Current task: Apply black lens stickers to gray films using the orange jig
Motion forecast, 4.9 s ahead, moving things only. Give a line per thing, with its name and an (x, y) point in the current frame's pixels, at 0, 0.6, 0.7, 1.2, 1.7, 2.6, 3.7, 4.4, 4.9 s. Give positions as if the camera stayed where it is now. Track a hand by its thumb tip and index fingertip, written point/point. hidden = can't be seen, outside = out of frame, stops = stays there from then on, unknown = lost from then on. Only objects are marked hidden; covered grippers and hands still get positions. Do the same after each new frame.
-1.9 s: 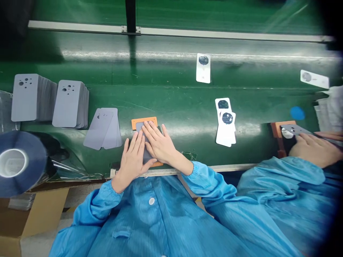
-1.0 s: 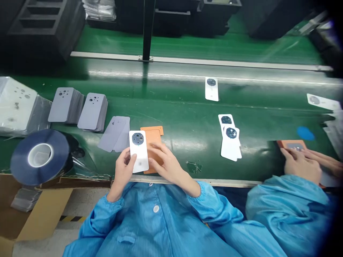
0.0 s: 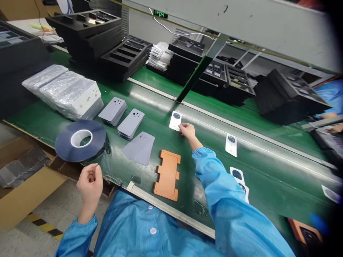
phone back film, gray on one side and white on the other: (175, 121) (183, 123) stops
round black lens sticker: hidden hidden hidden (127, 163) (126, 170) (163, 168) (172, 160) stops
left hand: (101, 167)/(99, 164) (110, 164)/(111, 167) (115, 167)/(117, 172) (100, 162)/(103, 163) (132, 171)/(131, 165) (160, 164)/(158, 162) (169, 171)/(170, 161) (169, 171)/(170, 161) (166, 173)/(168, 162)
right hand: (179, 126)/(180, 125) (128, 153)/(128, 153) (119, 161)/(120, 159) (135, 170)/(129, 168) (135, 174)/(129, 172) (166, 167)/(162, 161) (177, 162)/(174, 157) stops

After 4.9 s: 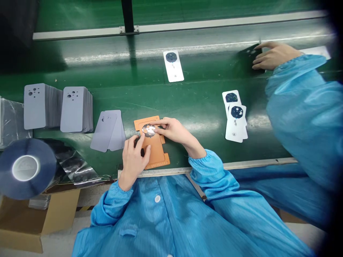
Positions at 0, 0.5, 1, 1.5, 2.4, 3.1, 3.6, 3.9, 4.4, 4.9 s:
phone back film, gray on one side and white on the other: (103, 131) (105, 130) (103, 130) (107, 130) (140, 140) (147, 139) (149, 140) (148, 140) (148, 140) (151, 142)
left hand: (148, 146)/(145, 134) (104, 143)/(95, 138) (100, 144)/(92, 142) (104, 144)/(96, 142) (145, 157)/(133, 148) (152, 155)/(152, 140) (151, 155)/(153, 141) (151, 156)/(153, 141) (150, 160)/(154, 148) (146, 158)/(148, 149)
right hand: (155, 129)/(150, 123) (162, 129)/(158, 123) (165, 131)/(160, 126) (170, 133)/(163, 126) (161, 135)/(157, 117) (164, 134)/(158, 123) (162, 135)/(152, 128) (152, 141)/(144, 131) (142, 144)/(141, 132) (157, 145)/(156, 132)

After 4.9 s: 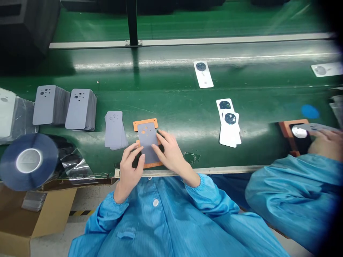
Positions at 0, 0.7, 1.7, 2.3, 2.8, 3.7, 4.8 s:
phone back film, gray on one side and white on the other: (149, 143) (136, 143) hidden (155, 78) stops
round black lens sticker: hidden (131, 132) hidden (153, 71) stops
round black lens sticker: hidden hidden hidden (93, 158) (83, 161) (140, 143) (145, 131)
blue roll of lens sticker tape: (28, 161) (28, 161) (27, 165) (25, 167) (27, 166) (28, 162) (28, 162)
left hand: (142, 155)/(144, 147) (126, 148)/(125, 142) (78, 173)/(82, 166) (98, 165)/(94, 154) (77, 168)/(83, 165) (131, 149)/(132, 144) (144, 143)/(141, 133)
right hand: (154, 145)/(154, 133) (142, 158)/(139, 147) unknown

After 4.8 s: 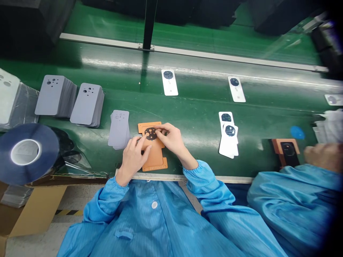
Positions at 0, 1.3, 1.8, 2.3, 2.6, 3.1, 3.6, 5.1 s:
phone back film, gray on one side and white on the other: (118, 128) (118, 128) (121, 130) (117, 127) (144, 141) (154, 146) (154, 147) (137, 150)
round black lens sticker: (151, 133) (151, 133) (150, 134) (151, 134) hidden hidden hidden (135, 136)
left hand: (149, 146)/(147, 135) (124, 139)/(118, 134) (114, 138)/(109, 137) (112, 138)/(105, 138) (138, 154)/(130, 144) (153, 170)/(155, 156) (151, 170)/(155, 157) (134, 151)/(132, 146)
right hand: (157, 132)/(153, 128) (161, 131)/(156, 128) (156, 128)/(150, 128) (161, 127)/(155, 126) (157, 136)/(153, 118) (163, 137)/(153, 126) (157, 139)/(150, 128) (148, 159)/(145, 148)

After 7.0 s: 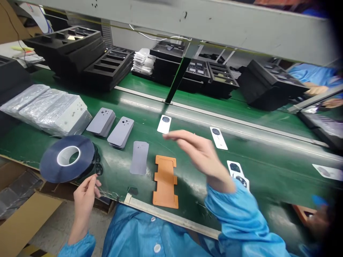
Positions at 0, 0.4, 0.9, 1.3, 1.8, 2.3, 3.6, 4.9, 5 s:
round black lens sticker: hidden hidden hidden (108, 162) (100, 166) (152, 172) (167, 166) stops
left hand: (96, 176)/(98, 174) (98, 175)/(100, 173) (115, 172)/(112, 167) (112, 168)/(111, 164) (94, 168)/(95, 170) (148, 169)/(146, 172) (156, 174)/(164, 168) (158, 177)/(163, 170) (158, 177)/(162, 171)
right hand: (171, 140)/(163, 135) (161, 137)/(162, 131) (130, 157)/(130, 153) (118, 166)/(111, 167) (119, 166)/(115, 165) (157, 170)/(154, 167) (173, 164)/(168, 162) stops

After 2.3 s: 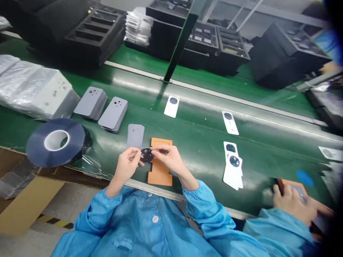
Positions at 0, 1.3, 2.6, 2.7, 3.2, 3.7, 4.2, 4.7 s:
gray phone back film: (135, 137) (135, 137) (135, 137) (135, 137) (133, 139) (132, 137) (144, 143) (137, 140)
round black lens sticker: (146, 155) (163, 148) stops
left hand: (143, 152)/(141, 154) (152, 157)/(159, 150) (153, 159)/(159, 152) (153, 159)/(158, 154) (129, 150)/(124, 143) (130, 150)/(119, 147) (143, 157)/(134, 149) (138, 152)/(136, 141)
right hand: (151, 152)/(149, 150) (169, 146)/(164, 145) stops

